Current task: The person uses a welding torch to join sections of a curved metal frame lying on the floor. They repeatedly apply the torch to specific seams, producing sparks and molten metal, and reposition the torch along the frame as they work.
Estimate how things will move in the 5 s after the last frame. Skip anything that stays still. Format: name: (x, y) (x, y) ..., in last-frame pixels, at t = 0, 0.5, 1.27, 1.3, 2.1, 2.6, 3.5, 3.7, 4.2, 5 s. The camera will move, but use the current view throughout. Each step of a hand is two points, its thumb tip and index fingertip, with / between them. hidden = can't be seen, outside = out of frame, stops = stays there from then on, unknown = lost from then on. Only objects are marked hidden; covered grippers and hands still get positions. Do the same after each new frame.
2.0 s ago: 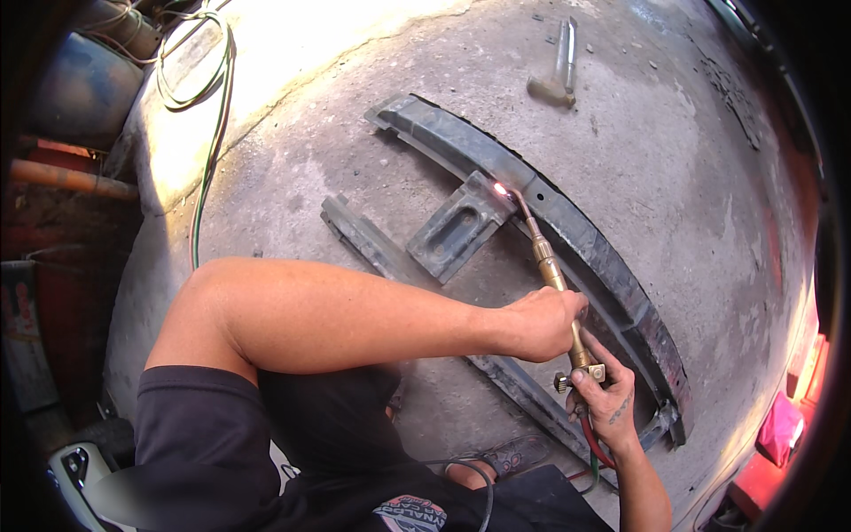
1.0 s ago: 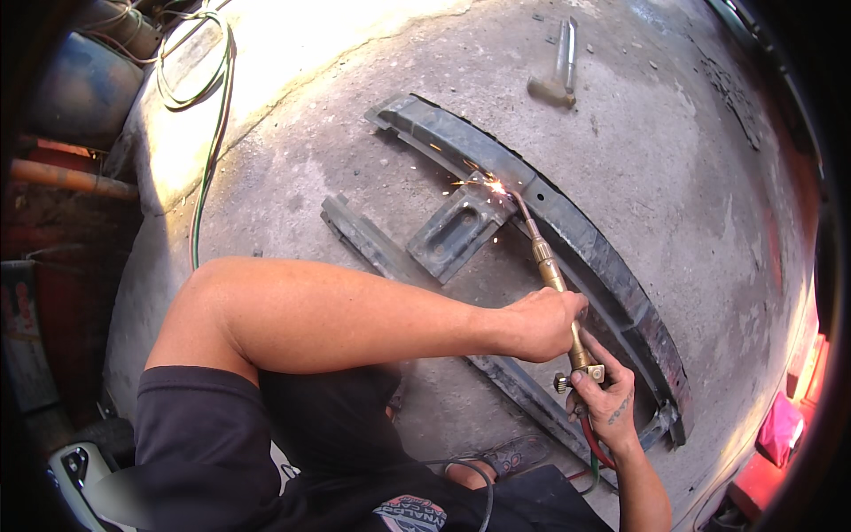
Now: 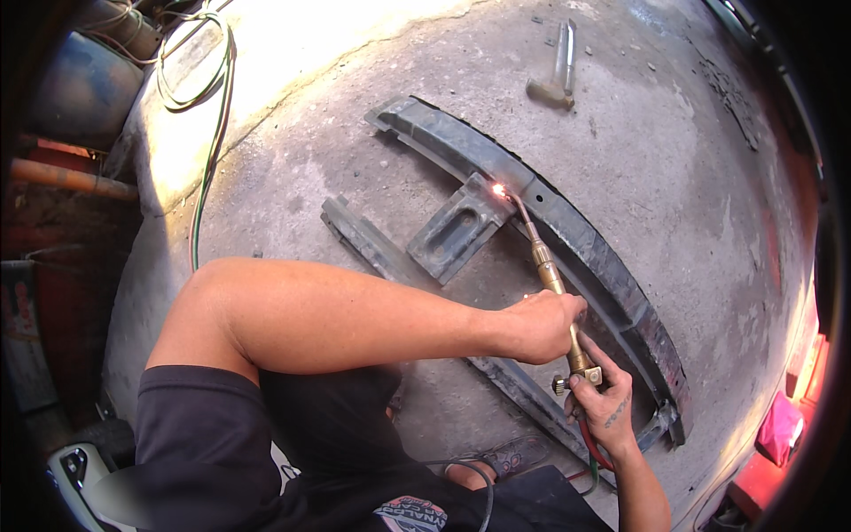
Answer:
brass welding torch with hoses: (555, 286) (553, 285) (549, 287) (549, 285) (548, 285) (548, 286) (549, 290) (589, 288) (760, 338) (763, 394)
small red and black lighter: hidden hidden hidden hidden hidden hidden hidden (590, 305) (595, 297) (559, 319)
left hand: (563, 330)/(571, 317) (564, 329)/(571, 317) (560, 331)/(567, 319) (560, 330)/(567, 317) (558, 330)/(566, 317) (557, 330)/(565, 319) (557, 323)/(563, 310) (593, 321)/(603, 301) (617, 317)/(602, 320) (578, 344)/(556, 322)
right hand: (571, 382)/(577, 339) (567, 380)/(576, 338) (563, 383)/(570, 340) (563, 382)/(570, 339) (561, 380)/(569, 337) (562, 381)/(570, 337) (557, 381)/(568, 340) (595, 373)/(608, 329) (764, 393)/(765, 340) (759, 436)/(767, 384)

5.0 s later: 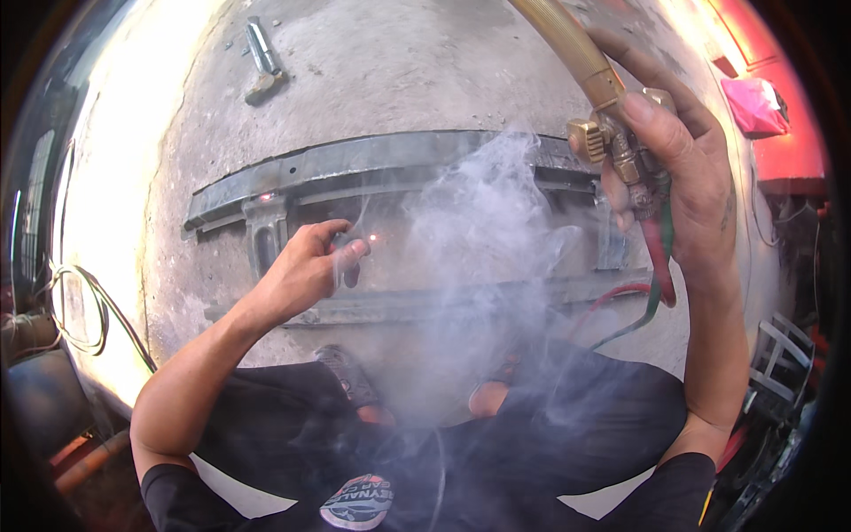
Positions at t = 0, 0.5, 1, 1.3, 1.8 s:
brass welding torch with hoses: (578, 56) (613, 65) (416, 110) (334, 207) (324, 221)
small red and black lighter: (340, 242) (358, 254) (385, 261) hidden hidden
left hand: (366, 244)/(355, 242) (383, 268)/(369, 256) (393, 273)/(388, 268) (349, 228)/(347, 202) (344, 238)/(348, 212)
right hand: (635, 95)/(588, 46) (661, 81)/(617, 47) (488, 179)/(484, 126) (400, 261)/(391, 216) (388, 277)/(377, 235)

